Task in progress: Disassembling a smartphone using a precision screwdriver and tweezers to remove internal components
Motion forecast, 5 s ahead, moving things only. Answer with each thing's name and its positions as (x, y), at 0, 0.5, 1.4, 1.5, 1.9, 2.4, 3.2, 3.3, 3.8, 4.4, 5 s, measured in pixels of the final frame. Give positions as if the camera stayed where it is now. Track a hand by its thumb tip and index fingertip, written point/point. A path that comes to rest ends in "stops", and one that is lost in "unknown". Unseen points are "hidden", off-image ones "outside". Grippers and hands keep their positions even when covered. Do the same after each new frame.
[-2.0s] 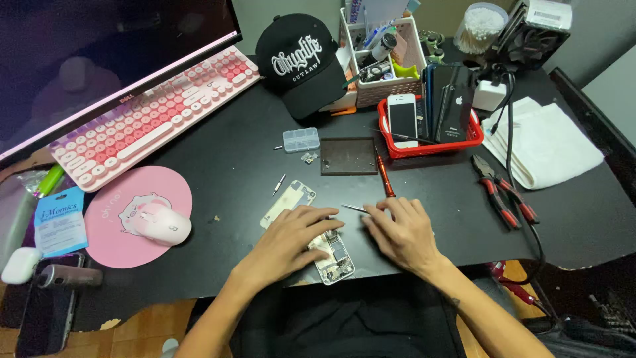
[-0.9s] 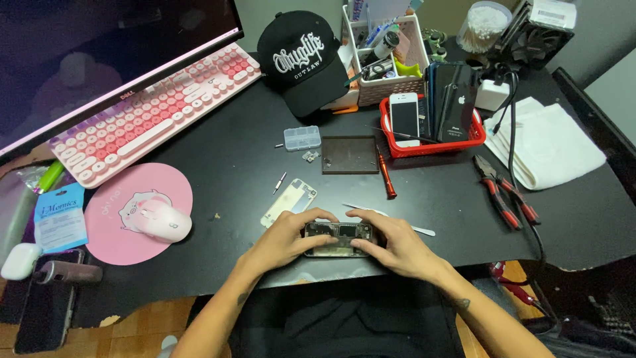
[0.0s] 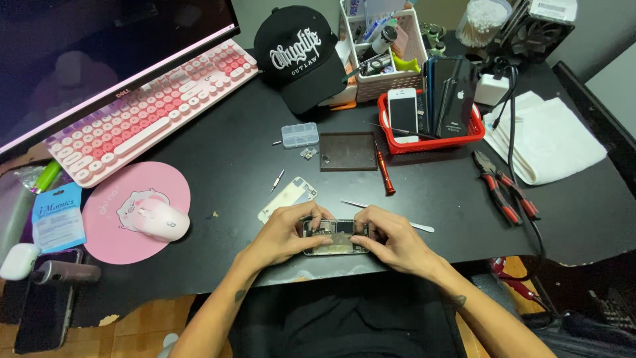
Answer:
right hand: (354, 239)/(356, 233) (356, 238)/(357, 235) (350, 257)/(356, 241) (350, 257)/(356, 242) (351, 255)/(356, 242) (349, 254)/(356, 243) stops

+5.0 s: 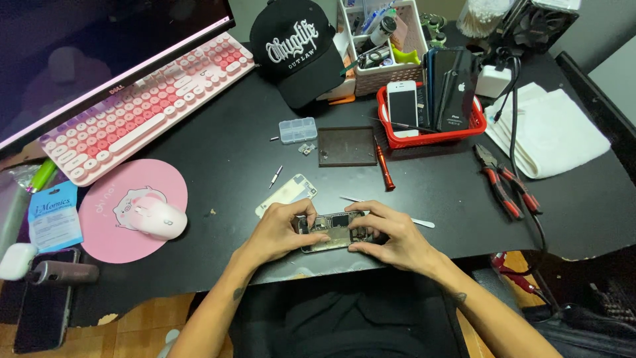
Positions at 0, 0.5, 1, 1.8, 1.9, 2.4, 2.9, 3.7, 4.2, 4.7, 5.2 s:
opened white smartphone: (332, 232) (330, 228) (328, 231) (347, 227) (344, 228) (352, 232) (355, 231) (358, 230) stops
red precision screwdriver: (383, 166) (383, 166) (383, 166) (383, 166) (383, 166) (383, 166) (383, 166) (411, 172) (373, 206) (372, 211) (371, 212)
left hand: (324, 239)/(308, 227) (320, 227)/(310, 218) (336, 237)/(324, 214) (302, 213)/(303, 193) (305, 213)/(309, 195) (315, 254)/(328, 212) (329, 255)/(331, 238) (335, 254)/(329, 240) (355, 262)/(344, 245) stops
right hand: (350, 246)/(351, 231) (351, 239)/(351, 236) (353, 239)/(348, 238) (342, 256)/(342, 214) (343, 251)/(341, 215) (353, 250)/(339, 216) (381, 190)/(392, 175) (420, 172)/(424, 162) (385, 186)/(376, 188) (383, 194)/(377, 196) (384, 197)/(377, 199)

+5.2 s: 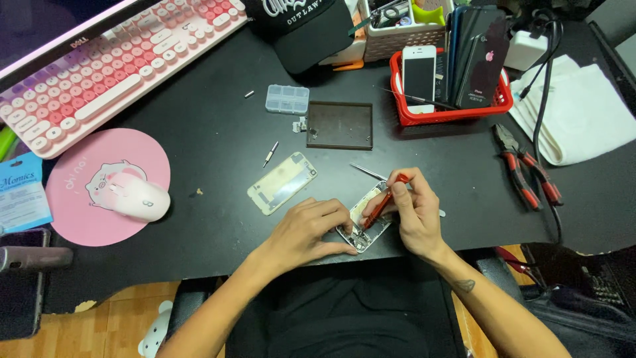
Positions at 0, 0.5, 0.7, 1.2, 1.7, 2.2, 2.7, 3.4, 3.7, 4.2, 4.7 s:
opened white smartphone: (368, 218) (368, 218) (368, 218) (369, 218) (371, 217) (371, 217) (369, 218) (369, 216) (367, 214) (365, 204) (368, 210)
red precision screwdriver: (383, 203) (381, 206) (380, 206) (379, 218) (384, 237) (386, 237) (408, 215) (410, 244) (410, 246) (387, 219) (381, 209)
left hand: (356, 252)/(347, 234) (356, 253)/(347, 233) (355, 252)/(347, 233) (350, 253)/(345, 207) (353, 252)/(347, 209) (352, 251)/(348, 210) (352, 251)/(348, 225) (352, 252)/(351, 219) (352, 251)/(349, 218) (352, 235)/(344, 204) (348, 236)/(343, 203)
right hand: (396, 183)/(386, 184) (391, 186)/(381, 188) (389, 188)/(381, 190) (382, 208)/(377, 196) (372, 243)/(365, 231) (370, 250)/(370, 235) (401, 211)/(396, 204) (408, 246)/(413, 244) (405, 249)/(418, 250) (381, 226)/(370, 206) (376, 230)/(377, 213)

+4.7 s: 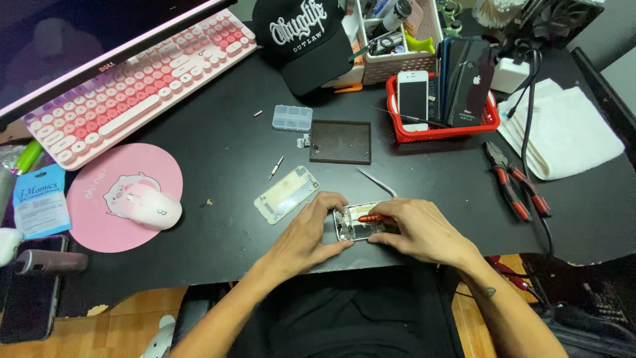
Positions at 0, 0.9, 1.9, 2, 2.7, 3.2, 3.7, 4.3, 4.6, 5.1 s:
opened white smartphone: (367, 220) (367, 221) (363, 224) (363, 224) (365, 224) (364, 221) (364, 233) (353, 235) (330, 227) (333, 223)
red precision screwdriver: (378, 218) (378, 224) (376, 222) (376, 225) (355, 244) (353, 241) (374, 236) (392, 221) (381, 214) (392, 201)
left hand: (347, 244)/(343, 212) (346, 246)/(338, 207) (344, 248)/(332, 213) (343, 246)/(334, 212) (344, 248)/(333, 212) (341, 242)/(333, 208) (341, 246)/(341, 188) (326, 220)/(327, 178) (343, 230)/(330, 183) (334, 215)/(334, 190)
right hand: (374, 239)/(375, 223) (371, 240)/(371, 229) (364, 241)/(360, 228) (369, 235)/(363, 230) (368, 238)/(367, 240) (369, 235)/(363, 224) (372, 232)/(362, 221) (373, 230)/(349, 199) (361, 229)/(354, 215) (373, 216)/(373, 208)

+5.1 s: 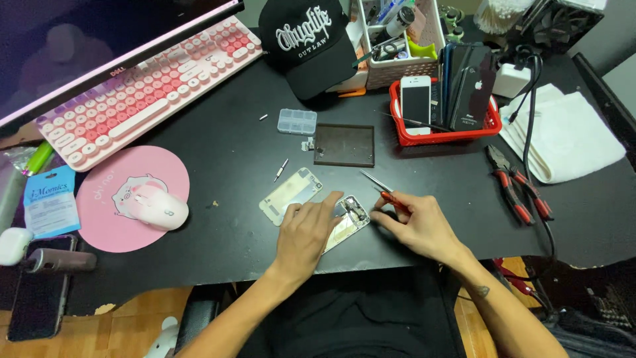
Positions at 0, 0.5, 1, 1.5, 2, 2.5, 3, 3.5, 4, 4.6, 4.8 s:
red precision screwdriver: (396, 203) (383, 223) (389, 212) (388, 216) (389, 217) (393, 224) (389, 222) (409, 180) (419, 185) stops
silver curved tweezers: (399, 199) (399, 199) (399, 199) (399, 199) (399, 199) (399, 199) (399, 199) (399, 199) (400, 200) (393, 223) (393, 223)
left hand: (338, 217)/(339, 192) (340, 219)/(345, 209) (344, 220)/(341, 206) (346, 222)/(341, 204) (359, 267)/(335, 195) (340, 233)/(341, 205) (352, 232)/(343, 224) (350, 227)/(346, 223) (342, 226)/(346, 225) (326, 229)/(343, 211) (324, 234)/(344, 210)
right hand: (377, 218)/(377, 210) (380, 225)/(366, 214) (370, 226)/(368, 221) (371, 223)/(369, 224) (371, 223)/(366, 218) (367, 237)/(371, 235) (367, 236)/(361, 217) (411, 178)/(409, 176) (391, 203)/(396, 195) (400, 219)/(405, 222) (392, 220)/(405, 222)

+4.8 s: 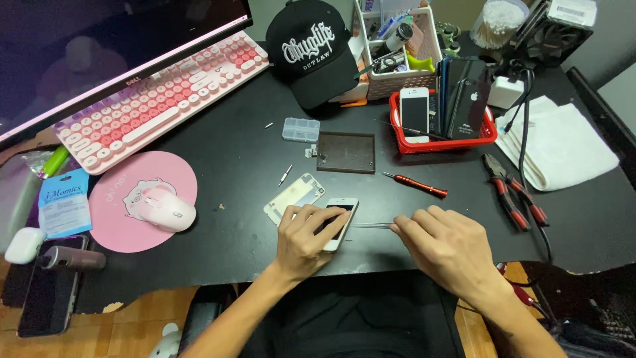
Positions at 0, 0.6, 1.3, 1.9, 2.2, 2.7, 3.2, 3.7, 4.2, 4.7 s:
opened white smartphone: (336, 224) (335, 224) (334, 224) (332, 223) (330, 222) (325, 213) (321, 207) (319, 206) (327, 213) (328, 215)
red precision screwdriver: (417, 185) (417, 185) (417, 185) (417, 185) (417, 185) (372, 256) (387, 224) (401, 169) (402, 173) (396, 175)
silver curved tweezers: (393, 226) (391, 226) (391, 227) (388, 228) (386, 229) (394, 239) (410, 215) (419, 179) (414, 184) (422, 170)
left hand: (327, 237)/(346, 214) (325, 233)/(344, 213) (326, 237)/(344, 213) (328, 217)/(343, 213) (332, 215)/(340, 211) (322, 219)/(333, 204) (320, 211)/(329, 201) (321, 211)/(319, 198) (323, 218)/(328, 203) (322, 218)/(328, 204)
right hand: (392, 224)/(405, 226) (391, 224)/(405, 227) (390, 224)/(403, 227) (389, 228)/(399, 231) (385, 232)/(393, 227) (375, 264)/(393, 236) (402, 224)/(404, 218) (412, 182)/(413, 176) (405, 177)/(412, 179) (424, 175)/(425, 169)

